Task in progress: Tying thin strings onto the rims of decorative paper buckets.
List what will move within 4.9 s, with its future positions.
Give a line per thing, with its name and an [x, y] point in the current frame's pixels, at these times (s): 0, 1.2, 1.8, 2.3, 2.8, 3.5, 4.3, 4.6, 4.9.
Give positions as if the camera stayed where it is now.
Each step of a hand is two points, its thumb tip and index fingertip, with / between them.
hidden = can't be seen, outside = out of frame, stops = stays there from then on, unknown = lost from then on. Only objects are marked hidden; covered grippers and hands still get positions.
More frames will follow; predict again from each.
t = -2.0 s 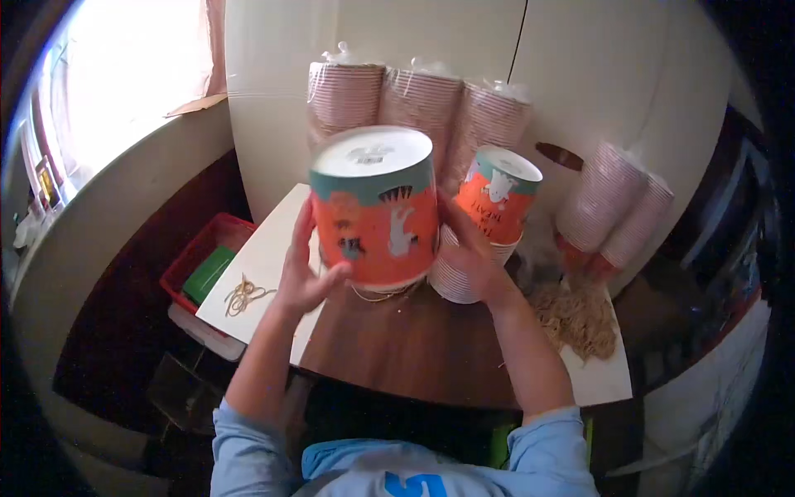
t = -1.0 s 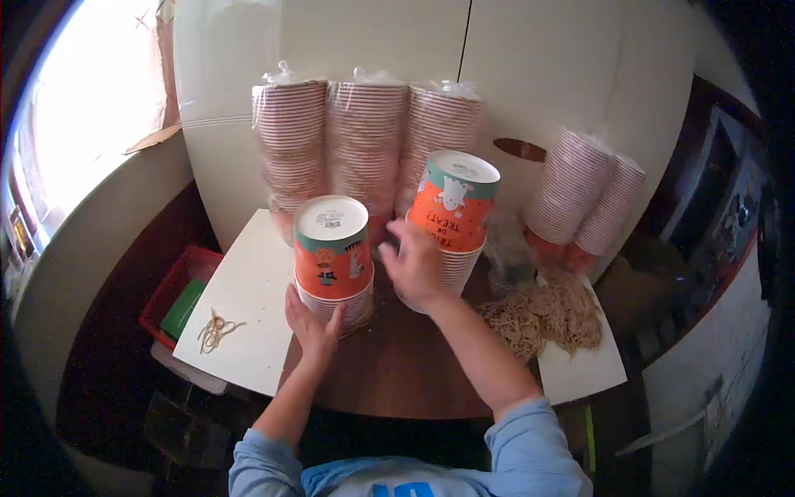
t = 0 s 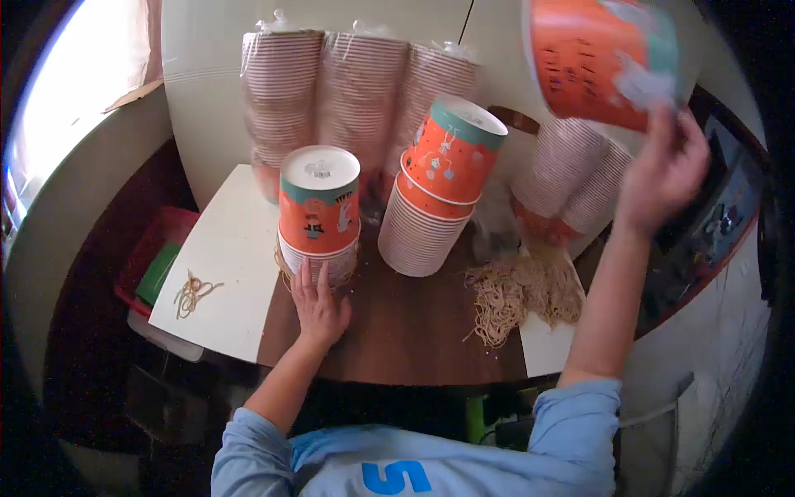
orange and teal paper bucket: [600, 62] [389, 313] [389, 313] [389, 313] [389, 313] [389, 313] [397, 320] [406, 335] [404, 337]
thin tan string: hidden hidden [457, 375] [394, 393] [379, 399] [389, 399] [454, 370] [452, 338] [450, 309]
left hand: [342, 298]/[324, 263] [418, 407]/[416, 396] [439, 407]/[441, 408] [391, 414]/[395, 418] [363, 393]/[377, 404] [380, 405]/[381, 399] [350, 302]/[351, 290] [345, 327]/[349, 323] [345, 322]/[349, 319]
right hand: [659, 108]/[667, 109] [455, 362]/[456, 352] [471, 335]/[468, 329] [420, 410]/[407, 372] [389, 402]/[388, 395] [398, 401]/[397, 396] [426, 302]/[426, 301] [377, 325]/[378, 325] [371, 318]/[371, 319]

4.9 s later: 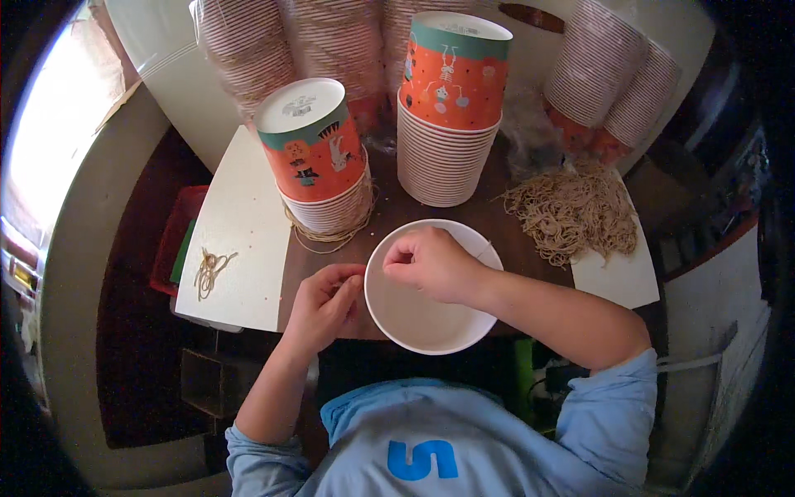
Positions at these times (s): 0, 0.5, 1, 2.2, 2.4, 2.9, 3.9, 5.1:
orange and teal paper bucket: [432, 287] [435, 287] [435, 284] [426, 269] [428, 252] stops
thin tan string: [483, 250] [479, 247] [374, 273] [377, 316] [384, 317] [391, 315] [411, 308] [400, 323]
left hand: [358, 278]/[366, 273] [360, 276]/[367, 271] [362, 284]/[365, 275] [367, 341]/[370, 342] [379, 351]/[378, 345] [391, 352]/[392, 345] [398, 324]/[394, 317] [393, 345]/[391, 331]
right hand: [389, 270]/[390, 270] [388, 267]/[387, 267] [380, 272]/[381, 271] [389, 372]/[386, 362] [385, 342]/[385, 334] [410, 335]/[412, 327] [415, 331]/[411, 328] [410, 352]/[413, 345]

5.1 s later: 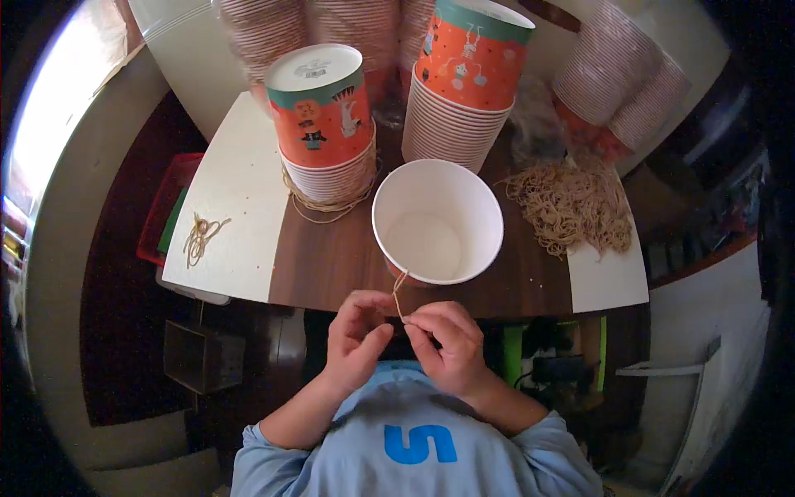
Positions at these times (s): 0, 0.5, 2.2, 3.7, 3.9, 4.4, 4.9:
orange and teal paper bucket: [437, 222] [437, 222] [388, 217] [367, 227] [367, 226] [361, 231] [440, 233]
thin tan string: [399, 298] [395, 295] [388, 292] [392, 294] [382, 302] [392, 328] [391, 289]
left hand: [390, 321]/[390, 306] [395, 306]/[392, 283] [384, 308]/[376, 298] [376, 309]/[380, 310] [372, 328]/[376, 328] [383, 383]/[392, 382] [276, 332]/[284, 340]
right hand: [408, 329]/[413, 321] [413, 317]/[415, 310] [401, 293]/[382, 288] [418, 283]/[423, 275] [413, 307]/[411, 289] [399, 291]/[395, 282] [509, 257]/[502, 238]

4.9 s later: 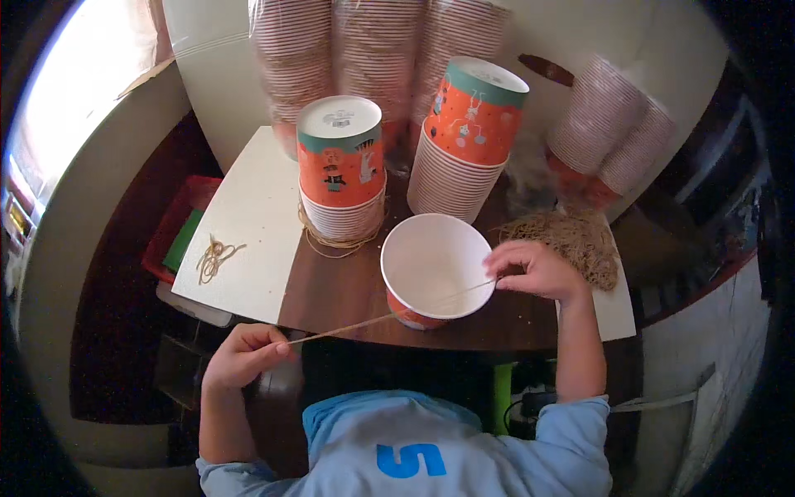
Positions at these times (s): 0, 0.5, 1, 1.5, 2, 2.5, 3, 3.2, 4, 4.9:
orange and teal paper bucket: [436, 271] [435, 261] [435, 261] [435, 261] [428, 262] [416, 310] [416, 322] [417, 324] [425, 322] [446, 305]
thin tan string: [393, 316] [435, 295] [425, 331] [448, 295] [418, 258] [462, 343] [464, 355] [465, 358] [480, 348] [404, 294]
left hand: [288, 347]/[294, 356] [363, 332]/[392, 356] [372, 356]/[382, 371] [394, 363]/[397, 372] [388, 277]/[380, 262] [368, 283]/[381, 263] [380, 281]/[389, 270] [386, 277]/[388, 274] [387, 285]/[383, 276] [378, 297]/[384, 291]
right hand: [496, 292]/[491, 275] [397, 357]/[390, 339] [430, 342]/[430, 328] [404, 370]/[390, 338] [439, 260]/[441, 253] [457, 281]/[459, 279] [460, 289]/[461, 286] [459, 290]/[460, 289] [455, 282]/[460, 282] [416, 294]/[417, 294]

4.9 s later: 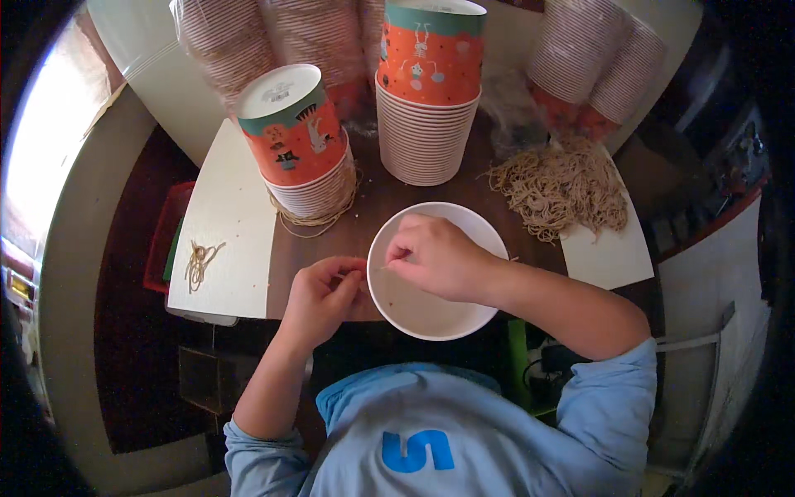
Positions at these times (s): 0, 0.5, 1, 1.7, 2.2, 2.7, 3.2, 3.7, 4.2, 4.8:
orange and teal paper bucket: [437, 271] [437, 271] [433, 250] [435, 262] [414, 268] [401, 241] [362, 235] [342, 239] stops
thin tan string: [385, 267] [380, 268] [485, 214] [472, 217] [370, 308] [386, 304] [369, 245] [341, 248] [346, 250] [349, 249]
left hand: [358, 274]/[365, 265] [362, 281]/[366, 270] [368, 286]/[371, 288] [381, 310]/[382, 299] [358, 314]/[356, 308] [375, 313]/[372, 304] [374, 308]/[367, 305] [367, 309]/[359, 309] [370, 313]/[365, 306] [371, 311]/[364, 301]
right hand: [398, 265]/[400, 264] [390, 265]/[390, 262] [399, 266]/[399, 261] [367, 295]/[370, 280] [382, 317]/[382, 308] [400, 323]/[397, 316] [395, 305]/[393, 296] [389, 296]/[374, 294] stops

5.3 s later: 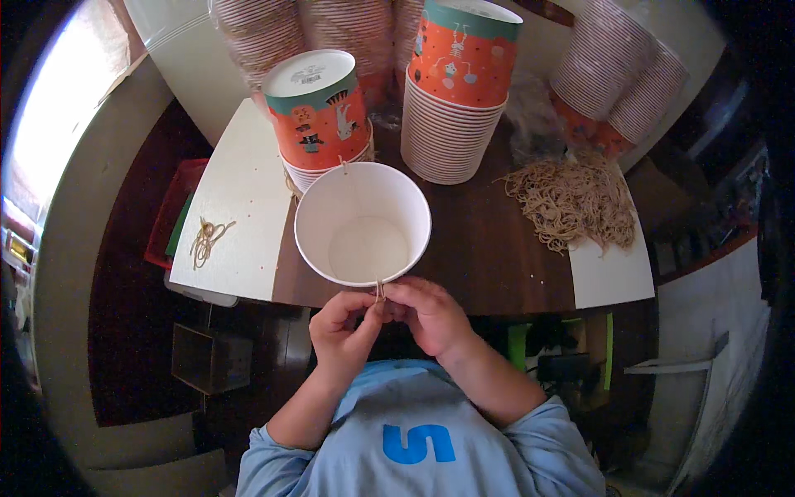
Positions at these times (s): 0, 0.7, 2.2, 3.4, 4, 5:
orange and teal paper bucket: [363, 225] [363, 225] [411, 220] [319, 106] stops
orange and teal paper bucket: [463, 51] [463, 51] [463, 51] [463, 51] [458, 39] [415, 218]
thin tan string: [371, 242] [361, 231] [371, 276] hidden hidden hidden
left hand: [378, 306]/[376, 302] [366, 297]/[368, 294] [308, 272]/[330, 257] [328, 195]/[288, 162] [346, 235]/[326, 201] [408, 282]/[406, 263]
right hand: [394, 287]/[380, 288] [397, 284]/[406, 280] [447, 188]/[450, 169] [380, 129]/[389, 104] [470, 14]/outside [494, 228]/[484, 223]

